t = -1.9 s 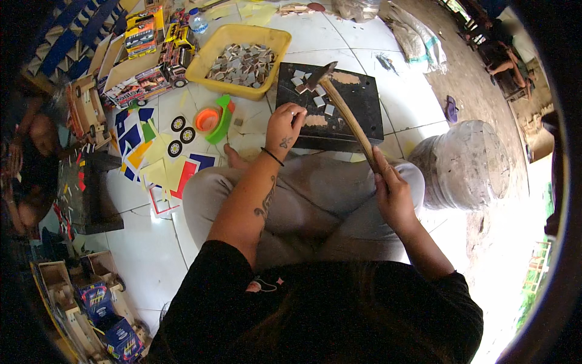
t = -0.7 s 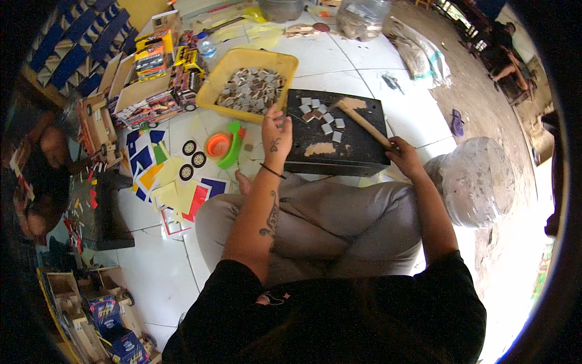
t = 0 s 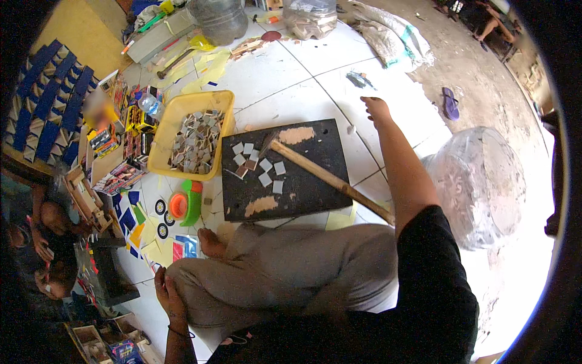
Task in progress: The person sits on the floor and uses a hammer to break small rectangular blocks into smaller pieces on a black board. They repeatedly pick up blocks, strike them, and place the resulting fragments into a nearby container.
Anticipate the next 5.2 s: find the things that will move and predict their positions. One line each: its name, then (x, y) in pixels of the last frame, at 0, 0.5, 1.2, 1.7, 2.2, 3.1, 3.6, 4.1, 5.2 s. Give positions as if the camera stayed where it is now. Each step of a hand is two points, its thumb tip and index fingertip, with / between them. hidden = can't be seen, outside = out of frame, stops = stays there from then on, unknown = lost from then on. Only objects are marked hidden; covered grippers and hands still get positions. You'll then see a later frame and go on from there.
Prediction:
bunch of thin metal pins: (360, 80) (358, 80) (365, 78) (354, 76) (344, 92) (321, 129) (313, 141) (302, 158) (302, 158)
left hand: (168, 276)/(163, 267) (172, 280)/(164, 276) (178, 278)/(170, 272) (172, 282)/(166, 275) (169, 279)/(167, 271) (180, 277)/(175, 268) (189, 323)/(171, 314) (249, 206)/(240, 191) (270, 179)/(263, 173)
right hand: (359, 98)/(364, 102) (347, 87)/(361, 78) (372, 86)/(371, 89) (363, 79)/(356, 83) (298, 142)/(289, 135) (321, 124)/(328, 124) (411, 204)/(397, 188) (291, 143)/(288, 144) (269, 171)/(273, 166)

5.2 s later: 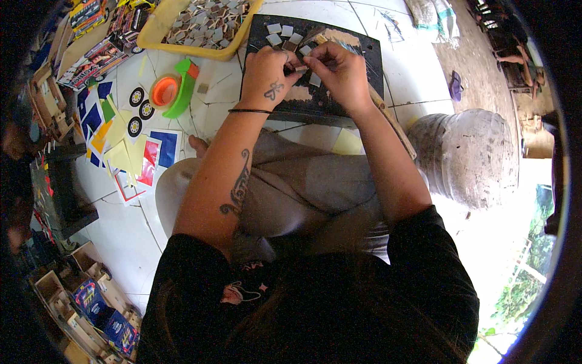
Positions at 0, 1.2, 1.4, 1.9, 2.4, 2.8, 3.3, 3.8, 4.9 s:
wooden-handled hammer: (373, 96) (362, 82) (366, 71) (361, 114) (363, 107) (357, 112) (357, 109) (339, 58) (339, 77)
small grey square tile: (301, 67) (299, 66) (298, 65) (300, 66) (300, 66) (300, 66) (298, 68) (245, 47) hidden
left hand: (301, 72)/(294, 63) (304, 66)/(299, 64) (304, 65)/(298, 63) (303, 65)/(299, 63) (303, 66)/(297, 64) (304, 65)/(297, 63) (302, 65)/(298, 64) (238, 32)/(234, 37) (309, 86)/(303, 80)
right hand: (308, 61)/(314, 58) (384, 119)/(385, 95) (400, 121)/(399, 99) (386, 185)/(396, 151) (387, 182)/(396, 147) (382, 182)/(389, 147) (385, 174)/(391, 142) (357, 97)/(365, 79) (356, 72)/(361, 72)

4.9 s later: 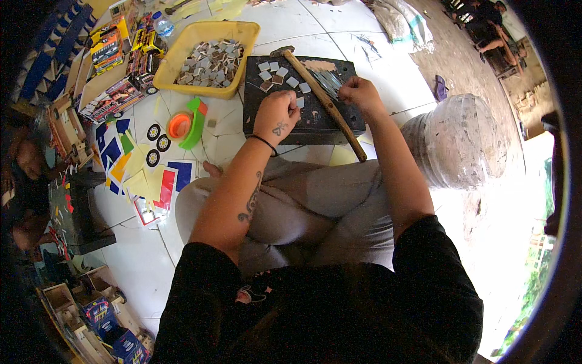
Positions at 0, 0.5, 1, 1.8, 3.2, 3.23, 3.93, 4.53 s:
wooden-handled hammer: (324, 100) (324, 100) (324, 100) (324, 100) (324, 100) (324, 100) (355, 131) (352, 132)
small grey square tile: (300, 102) (280, 100) (293, 107) stops
thin metal pin: hidden (327, 92) (301, 89) (298, 102) hidden hidden hidden hidden
left hand: (298, 110)/(292, 106) (284, 105)/(282, 96) (293, 112)/(290, 106) (296, 111)/(290, 105) (298, 108)/(294, 105) stops
right hand: (337, 93)/(341, 92) (329, 97)/(328, 92) (302, 97)/(301, 94) (301, 93)/(302, 90) (326, 106)/(331, 87) (331, 116)/(336, 96) (390, 203)/(391, 174) (391, 203)/(391, 174)

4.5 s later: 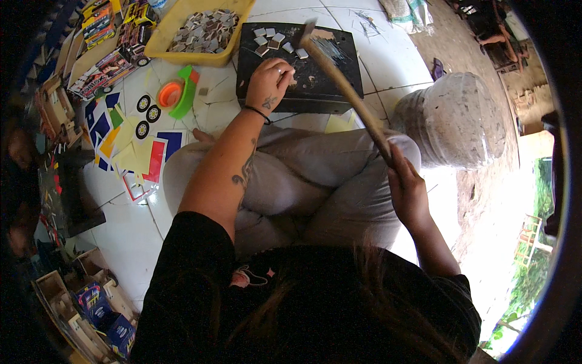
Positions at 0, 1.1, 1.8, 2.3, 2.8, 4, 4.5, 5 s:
wooden-handled hammer: (351, 97) (368, 58) (332, 46) (325, 37) (325, 37) (325, 37) (344, 59) (335, 73)
small grey square tile: (288, 47) (288, 47) (288, 47) (288, 47) (277, 68) stops
thin metal pin: hidden hidden hidden hidden (307, 63) (289, 63) hidden hidden
left hand: (290, 72)/(289, 70) (291, 71)/(288, 68) (268, 56)/(261, 48) (289, 52)/(284, 43) (278, 73)/(278, 66) (287, 72)/(282, 68) (288, 67)/(284, 65) (287, 67)/(284, 66)
right hand: (390, 172)/(391, 141) (394, 104)/(397, 96) (337, 67)/(338, 58) (326, 50)/(331, 50) (313, 51)/(312, 51) (291, 60)/(294, 58) (362, 84)/(362, 62) (373, 128)/(370, 102)

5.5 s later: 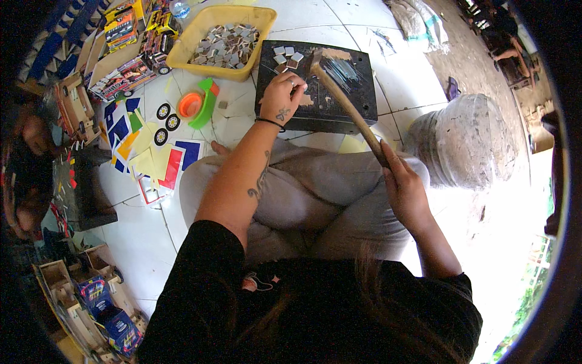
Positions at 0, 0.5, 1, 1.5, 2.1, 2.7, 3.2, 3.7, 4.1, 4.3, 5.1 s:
wooden-handled hammer: (353, 114) (355, 107) (375, 74) (369, 93) stops
small grey square tile: (297, 88) (298, 88) (303, 87) (309, 92) (316, 99) (321, 102) (306, 100) hidden hidden hidden hidden
small grey square tile: (279, 50) (279, 50) (279, 50) (279, 50) (279, 50) (279, 50) (279, 50) (279, 50) (279, 50) (280, 50) (313, 85)
left hand: (303, 86)/(302, 84) (304, 86)/(301, 85) (306, 85)/(304, 83) (315, 101)/(311, 102) (317, 104)/(313, 101) (321, 107)/(314, 112) (303, 105)/(301, 101) (246, 68)/(238, 66) (276, 55)/(268, 48) (279, 54)/(275, 48) (313, 91)/(309, 86)
right hand: (388, 172)/(387, 139) (387, 171)/(387, 136) (399, 113)/(400, 100) (353, 102)/(361, 85) (326, 95)/(325, 96) (329, 94)/(325, 100) (332, 89)/(338, 90) (342, 81)/(347, 80) (342, 79)/(347, 81) (341, 78)/(346, 79) (318, 73)/(319, 70)

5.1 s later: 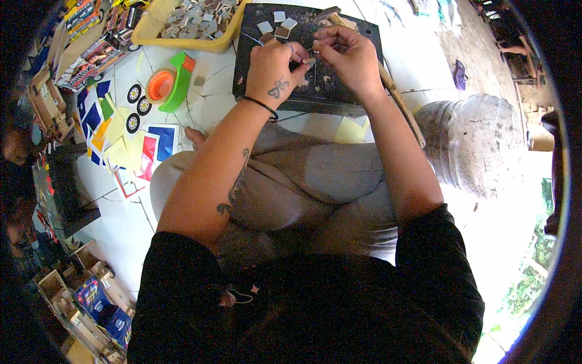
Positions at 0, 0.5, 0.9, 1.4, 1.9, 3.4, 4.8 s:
wooden-handled hammer: (385, 76) (385, 76) (385, 76) (385, 76) (387, 58) (359, 103) (364, 93)
right hand: (316, 44)/(318, 40) (313, 50)/(319, 45) (313, 51)/(318, 46) (311, 51)/(314, 45) (406, 99)/(409, 81) (392, 174)/(395, 137) (392, 171)/(393, 136)

